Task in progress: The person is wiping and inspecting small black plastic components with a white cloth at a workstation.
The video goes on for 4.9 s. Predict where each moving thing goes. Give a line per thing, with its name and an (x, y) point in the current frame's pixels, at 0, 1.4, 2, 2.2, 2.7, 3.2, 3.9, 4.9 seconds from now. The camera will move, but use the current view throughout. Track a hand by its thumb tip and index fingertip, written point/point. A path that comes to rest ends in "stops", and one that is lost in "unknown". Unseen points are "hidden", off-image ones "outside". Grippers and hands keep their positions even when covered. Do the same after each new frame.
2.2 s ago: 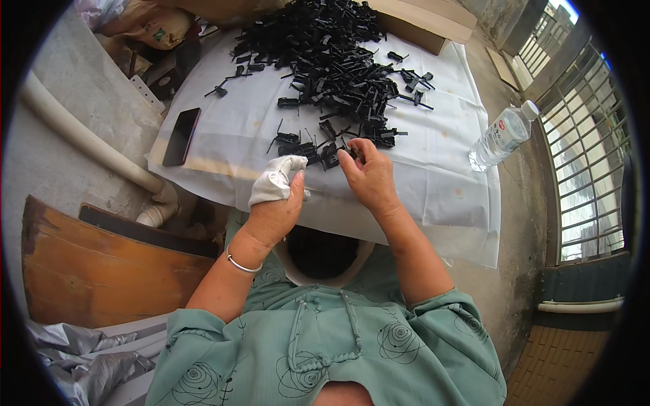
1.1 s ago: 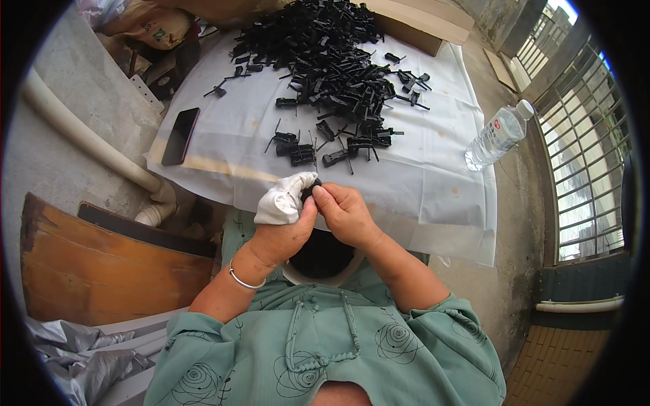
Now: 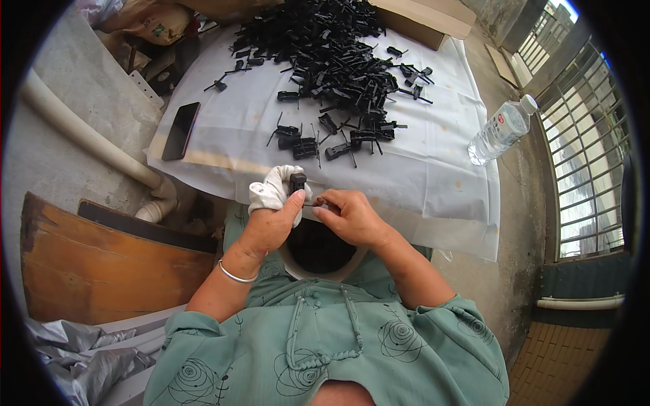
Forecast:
white cloth: (272, 190) (287, 194) (288, 203) (291, 206) (287, 197) (293, 200) (300, 209) (282, 197)
small metal blade: (316, 206) (342, 191) (338, 196) (337, 197) (334, 202) hidden hidden (356, 196)
black plastic component: (338, 151) (325, 178) (319, 194) (316, 199) (312, 192) (317, 196) (328, 208) hidden
black plastic component: (363, 135) (363, 135) (363, 135) (363, 135) (363, 135) (363, 135) (363, 135) (324, 193)
left hand: (302, 193)/(300, 170) (320, 194)/(314, 172) (317, 201)/(318, 182) (317, 202)/(318, 180) (315, 200)/(318, 179) (318, 203)/(324, 184) (327, 216)/(331, 193) (323, 208)/(324, 195)
right hand: (317, 206)/(320, 201) (336, 197)/(342, 205) (325, 197)/(332, 205) (320, 197)/(322, 208) (328, 206)/(330, 197) (323, 200)/(331, 209) (348, 186)/(353, 197) (337, 213)/(344, 208)

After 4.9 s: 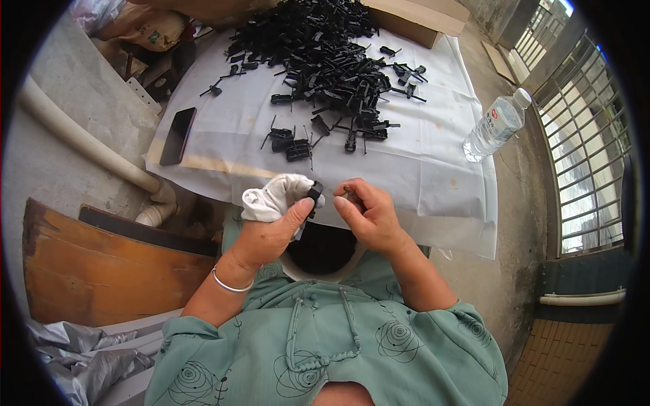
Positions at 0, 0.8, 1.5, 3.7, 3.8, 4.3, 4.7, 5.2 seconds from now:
white cloth: (272, 199) (279, 205) (271, 216) (260, 190) (261, 194) (255, 197) (259, 203) (251, 181)
small metal blade: (347, 196) hidden hidden (304, 205) (298, 204) (307, 180) (314, 161) (307, 168)
black plastic component: (314, 194) (313, 196) (296, 202) (286, 181) (282, 184) (276, 193) hidden hidden
left hand: (313, 209)/(314, 196) (312, 205)/(313, 185) (296, 212)/(297, 194) (288, 184)/(289, 169) (283, 190)/(287, 171) (283, 203)/(289, 186) (290, 207)/(291, 187) (281, 175)/(270, 159)
right hand: (329, 214)/(335, 209) (319, 201)/(328, 208) (299, 201)/(299, 217) (312, 211)/(310, 203) (306, 206)/(303, 197) (286, 194)/(297, 199) (298, 167)/(315, 170) (304, 173)/(314, 179)

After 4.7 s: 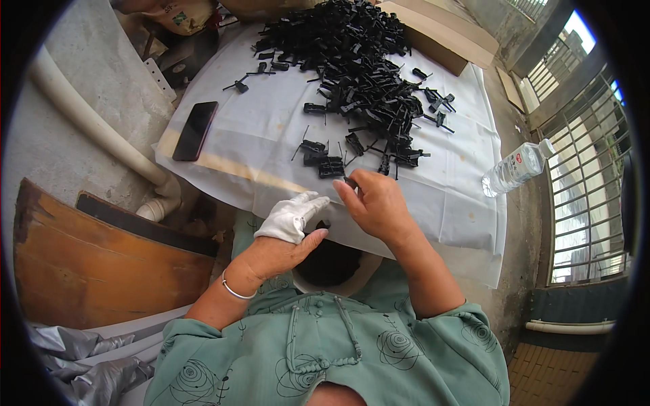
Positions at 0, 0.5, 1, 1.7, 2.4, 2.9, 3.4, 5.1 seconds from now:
white cloth: (288, 218) (281, 194) (302, 206) (299, 216) (297, 214) (301, 223) (297, 213) (302, 225)
small metal blade: (349, 182) (340, 187) (355, 189) (347, 202) (341, 214) (351, 191) (359, 173) hidden
black plastic component: (314, 159) (317, 170) (339, 199) (328, 210) (322, 213) (321, 217) hidden hidden
black plastic component: (331, 172) (331, 172) (331, 172) (331, 172) (331, 172) (331, 172) (331, 172) (333, 216)
left hand: (321, 226)/(323, 205) (315, 192)/(305, 173) (337, 214)/(339, 194) (333, 216)/(328, 198) (326, 224)/(336, 203) (322, 228)/(327, 210) (326, 222)/(333, 198) (334, 221)/(334, 202)
right hand: (333, 186)/(348, 190) (337, 191)/(345, 198) (338, 190)/(347, 194) (334, 207)/(334, 217) (332, 220)/(339, 218) (324, 218)/(330, 227) (358, 169)/(365, 171) (338, 213)/(341, 224)

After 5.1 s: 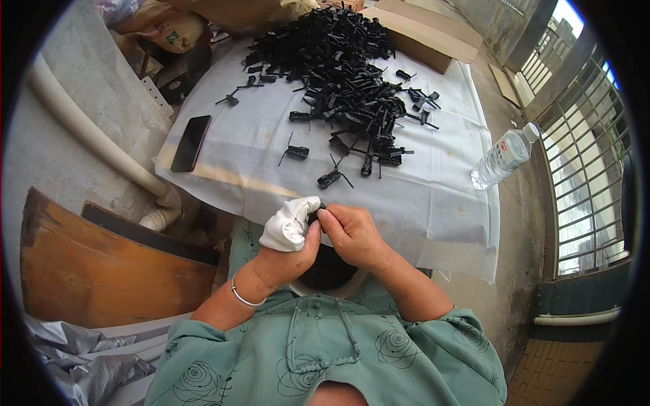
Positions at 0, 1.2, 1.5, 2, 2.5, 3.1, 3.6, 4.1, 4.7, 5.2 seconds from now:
white cloth: (287, 224) (286, 228) (275, 216) (283, 214) (287, 222) (278, 213) (277, 212) (285, 218) (271, 220) (264, 195)
small metal blade: hidden hidden hidden hidden (332, 194) (323, 199) (316, 203) (331, 211) (333, 204) (334, 197)
black plastic component: (315, 214) (304, 221) hidden hidden hidden hidden hidden hidden hidden hidden
black plastic component: (329, 179) (329, 179) (326, 182) (313, 229) (312, 220) (311, 209) (303, 204) (307, 215) (292, 216) hidden
black plastic component: (297, 152) (297, 152) (297, 152) (297, 152) (297, 152) (297, 152) (297, 152) (297, 152) (297, 152) (298, 196)
left hand: (318, 220)/(317, 201) (309, 231)/(312, 214) (297, 216)/(302, 205) (303, 216)/(321, 211) (318, 226)/(324, 208) (310, 221)/(310, 201) (308, 213)/(305, 189) (310, 229)/(320, 208) (297, 220)/(299, 200) (291, 201)/(298, 177)
right hand: (321, 212)/(327, 223) (310, 221)/(315, 230) (315, 194)/(319, 179) (320, 231)/(315, 219) (316, 202)/(327, 202) (320, 214)/(324, 225) (319, 208)/(317, 211) (319, 216)/(322, 212) (299, 200)/(307, 203) (312, 199)/(315, 184)

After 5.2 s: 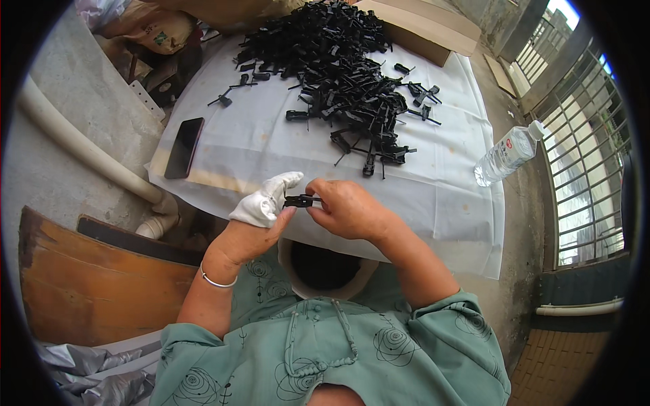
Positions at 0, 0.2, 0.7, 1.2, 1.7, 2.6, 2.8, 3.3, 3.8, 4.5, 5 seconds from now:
white cloth: (263, 202) (278, 207) (297, 218) (298, 225) (292, 218) (290, 217) (287, 213) (300, 223) (279, 220) (295, 220) (297, 249)
small metal blade: (336, 201) (337, 198) (343, 206) (339, 217) (335, 227) hidden hidden hidden hidden hidden hidden
black plastic component: (299, 201) (312, 207) (335, 226) (327, 217) (318, 212) hidden hidden hidden hidden hidden hidden
black plastic component: (369, 166) (369, 166) (369, 166) (369, 166) (369, 166) (369, 164) (359, 178) (333, 227) (310, 222) (329, 215) (335, 248)
bunch of black plastic components: hidden hidden hidden hidden (364, 120) (364, 120) (364, 120) (364, 120) (354, 126) (340, 163) (340, 163)
left hand: (292, 207)/(299, 181) (311, 215)/(314, 197) (329, 218)/(333, 202) (328, 224)/(328, 203) (320, 218)/(322, 194) (322, 225)/(325, 201) (314, 215)/(324, 195) (331, 232)/(334, 215) (321, 228)/(312, 228) (326, 211)/(319, 202) (331, 253)/(329, 231)
right hand: (313, 202)/(315, 186) (324, 221)/(327, 200) (328, 218)/(342, 213) (329, 216)/(330, 228) (340, 229)/(340, 223) (358, 174)/(374, 174) (354, 191)/(368, 184) (335, 232)/(332, 226) (356, 118)/(369, 110) (325, 246)/(328, 229) (328, 238)/(341, 242)

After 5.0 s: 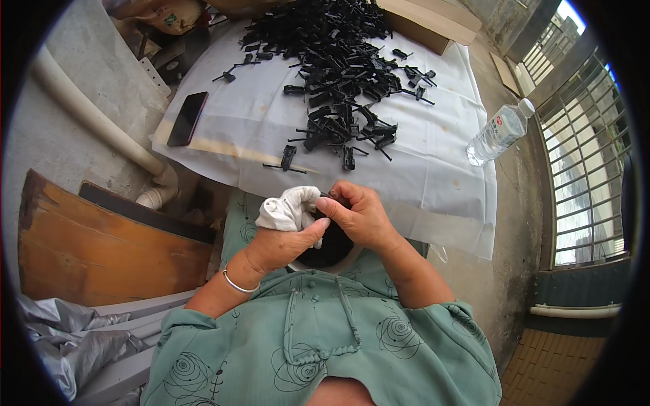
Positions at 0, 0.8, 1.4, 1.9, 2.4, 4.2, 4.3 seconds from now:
white cloth: (285, 210) (286, 214) (289, 212) (272, 196) (280, 207) (277, 187) (276, 187)
black plastic component: (321, 206) (315, 207) (319, 205) (296, 191) (300, 206) hidden hidden
black plastic component: (287, 156) (287, 156) (287, 156) (287, 156) (287, 156) (301, 180) (298, 180)
left hand: (319, 216)/(317, 195) (314, 211)/(316, 192) (315, 214)/(318, 192) (301, 199)/(305, 174) (306, 217)/(313, 198) (304, 190)/(304, 164) (305, 191)/(306, 165)
right hand: (316, 201)/(329, 207) (319, 204)/(324, 218) (323, 206)/(325, 220) (324, 210)/(326, 203) (312, 212)/(319, 220) (320, 210)/(321, 204) (322, 209)/(323, 202)

